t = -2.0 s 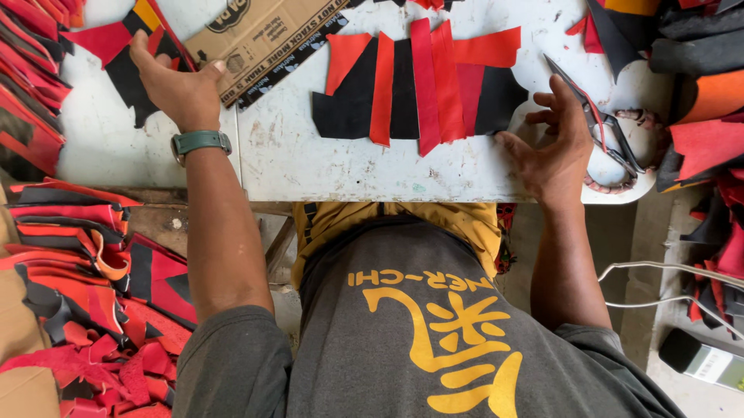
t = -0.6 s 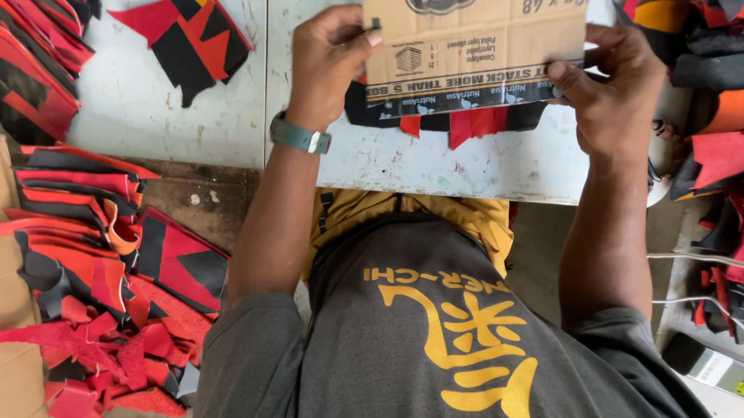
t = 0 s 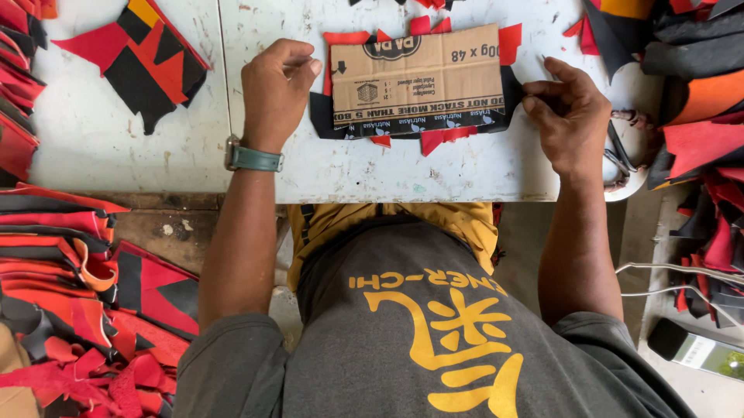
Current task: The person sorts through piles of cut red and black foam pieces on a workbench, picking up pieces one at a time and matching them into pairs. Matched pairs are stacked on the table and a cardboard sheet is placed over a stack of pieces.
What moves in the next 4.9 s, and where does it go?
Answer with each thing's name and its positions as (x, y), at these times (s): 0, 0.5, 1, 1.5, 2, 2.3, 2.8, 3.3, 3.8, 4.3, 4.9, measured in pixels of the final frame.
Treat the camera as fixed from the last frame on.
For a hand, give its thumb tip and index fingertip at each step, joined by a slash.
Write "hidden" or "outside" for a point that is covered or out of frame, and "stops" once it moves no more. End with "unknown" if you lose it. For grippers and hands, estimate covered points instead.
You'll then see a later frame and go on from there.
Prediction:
printed cardboard sheet: (416, 81) (427, 81) (424, 87) (420, 94) (424, 91) (423, 94) (419, 99) (427, 86) (421, 85) (291, 58) (260, 133)
black panel with two orange stripes: (325, 110) (325, 110) (325, 110) (325, 110) (325, 110) (325, 110) (325, 110) (325, 110) (325, 110) (325, 110) (387, 91)
red and black panel with crimson stripe: (509, 84) (509, 84) (509, 84) (509, 84) (509, 84) (509, 84) (509, 84) (509, 84) (509, 84) (509, 84) (461, 91)
left hand: (318, 64)/(310, 51) (351, 107)/(343, 68) (349, 119)/(336, 68) (343, 127)/(333, 74) (350, 124)/(338, 65) (356, 122)/(409, 96) (405, 136)/(428, 117) (421, 138)/(435, 100) (407, 137)/(437, 96) (301, 83)/(308, 55) (402, 55)/(396, 31)
right hand: (529, 100)/(550, 64) (522, 116)/(544, 77) (520, 130)/(532, 84) (497, 147)/(532, 84) (504, 142)/(528, 92) (502, 146)/(516, 87) (518, 141)/(546, 89) (507, 131)/(547, 89) (509, 133)/(544, 93) (527, 104)/(560, 68) (458, 52)/(463, 23)

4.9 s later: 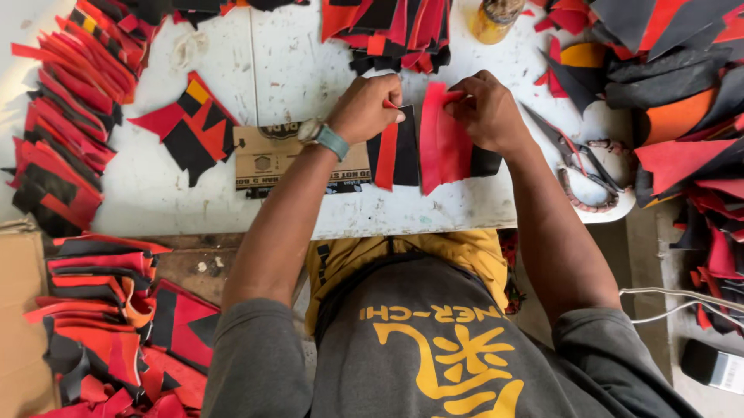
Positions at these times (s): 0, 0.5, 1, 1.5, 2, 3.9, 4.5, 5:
printed cardboard sheet: (291, 158) (291, 158) (291, 158) (291, 158) (291, 158) (291, 158) (320, 157) (314, 175)
black panel with two orange stripes: (393, 146) (448, 126) (442, 133) (416, 109) (393, 124) (353, 31) stops
red and black panel with crimson stripe: (456, 139) (501, 64) (458, 195) (446, 50) (414, 63) hidden hidden hidden
red and black panel with yellow patch: (195, 128) (195, 128) (195, 128) (195, 128) (195, 128) (195, 128) (154, 115) (185, 149)
left hand: (404, 117)/(397, 99) (486, 70)/(479, 50) (497, 94)/(504, 64) (379, 117)/(400, 89) (367, 136)/(371, 96) unknown
right hand: (452, 111)/(453, 88) (533, 66)/(508, 63) (484, 110)/(482, 85) (445, 96)/(449, 63) (423, 103)/(421, 73) (402, 187)/(393, 166) (371, 205)/(365, 168) (365, 226)/(358, 182)

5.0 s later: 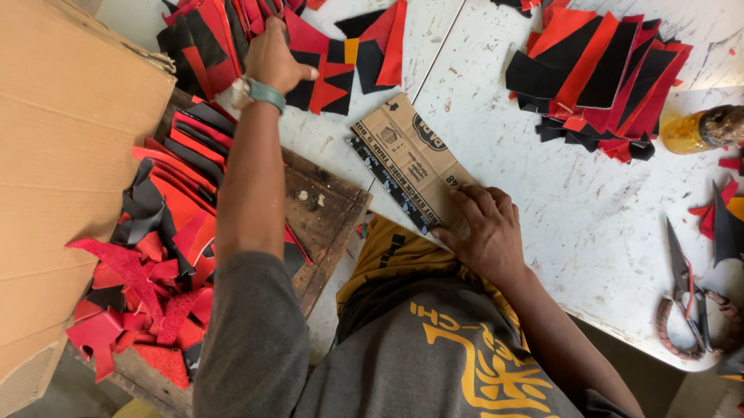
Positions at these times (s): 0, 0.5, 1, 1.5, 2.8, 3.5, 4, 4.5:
printed cardboard sheet: (416, 163) (411, 157) (398, 154) (398, 154) (378, 147) (546, 186) (538, 205) (550, 184)
red and black panel with yellow patch: (316, 72) (302, 63) (302, 63) (293, 59) (581, 185) stops
red and black triangle patchwork panel: (374, 46) (413, 21) (570, 172) (571, 223) stops
narrow orange-red strip: (394, 44) (435, 3) (532, 162) (536, 206) stops
left hand: (326, 59)/(291, 15) (411, 22)/outside (518, 185)/(514, 166) (299, 55)/(259, 30) (367, 131)/(322, 82) (484, 122)/(485, 101) (512, 157)/(511, 139) (502, 127)/(501, 117)
right hand: (435, 234)/(453, 192) (443, 210)/(482, 160) (538, 213)/(558, 187) (562, 264)/(641, 239) (598, 267)/(626, 261) (637, 251)/(644, 240) (614, 271)/(622, 264) (618, 267)/(627, 260)

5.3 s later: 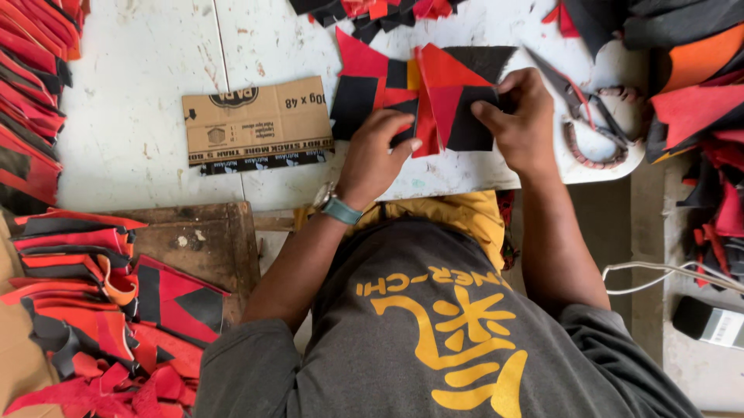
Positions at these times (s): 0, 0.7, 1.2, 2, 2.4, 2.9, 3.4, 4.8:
red and black triangle patchwork panel: (467, 98) (506, 54) (598, 63) (492, 59) (492, 57) (491, 52) (494, 42) (479, 41)
narrow orange-red strip: (428, 102) (455, 49) (421, 127) (429, 69) (424, 68) (422, 62) (425, 57) (408, 56)
left hand: (417, 139)/(407, 112) (461, 106)/(453, 85) (408, 147)/(403, 126) (436, 116)/(430, 83) (434, 112)/(428, 80) (432, 106)/(422, 73) (431, 105)/(419, 69) (417, 91)/(413, 45)
right hand: (476, 106)/(507, 87) (489, 106)/(496, 66) (552, 28)/(616, 4) (469, 100)/(473, 68) (465, 99)/(470, 66) (451, 107)/(469, 72) (445, 112)/(467, 70) (436, 97)/(448, 69)

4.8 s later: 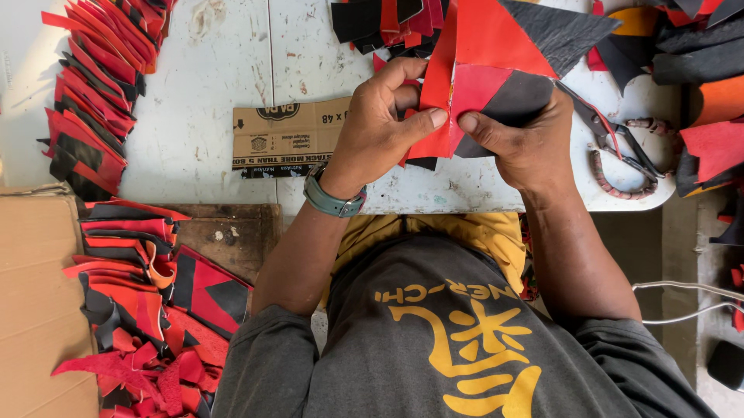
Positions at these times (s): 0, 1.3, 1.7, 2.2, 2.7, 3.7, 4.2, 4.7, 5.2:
red and black triangle patchwork panel: (506, 70) (502, 78) (494, 94) (496, 107) (492, 104) (471, 110) (476, 126) (473, 130) (469, 127)
narrow orange-red strip: (438, 81) (437, 86) (444, 94) (439, 117) (437, 107) (420, 112) (426, 117) stops
left hand: (444, 113)/(443, 71) (437, 110)/(432, 86) (440, 121)/(436, 97) (445, 116)/(443, 102) (441, 109)/(439, 75) (433, 105)/(432, 83) (441, 97)/(440, 79) (442, 92)/(445, 69) (443, 75)/(445, 77)
right hand: (461, 120)/(475, 95) (460, 126)/(473, 94) (449, 135)/(460, 117) (471, 124)/(480, 83) (463, 115)/(477, 68) (463, 143)/(478, 66) (458, 104)/(465, 83) (456, 108)/(464, 88) (468, 86)/(469, 83)

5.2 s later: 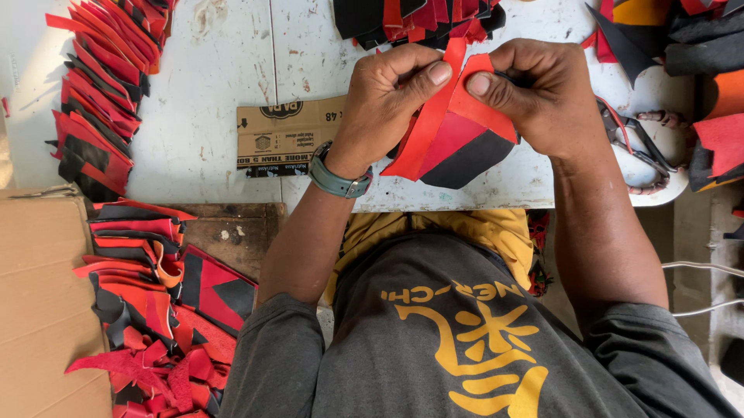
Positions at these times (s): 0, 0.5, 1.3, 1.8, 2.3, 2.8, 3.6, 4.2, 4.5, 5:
red and black triangle patchwork panel: (474, 123) (470, 117) (469, 122) (526, 136) stops
narrow orange-red strip: (431, 114) (428, 113) (429, 119) (487, 141) stops
left hand: (447, 70)/(449, 72) (448, 72)/(448, 72) (453, 78)/(451, 74) (478, 111)/(471, 90) (492, 189)/(501, 125) (490, 197)/(495, 116) (484, 186)/(485, 96) (482, 181)/(481, 92) (494, 191)/(484, 91) (487, 183)/(484, 84)
right hand: (473, 81)/(474, 77) (472, 81)/(471, 77) (479, 78)/(481, 93) (514, 98)/(535, 47) (497, 199)/(516, 148) (500, 214)/(528, 161) (502, 212)/(527, 162) (487, 162)/(507, 107) (498, 213)/(523, 153) (497, 211)/(513, 155)

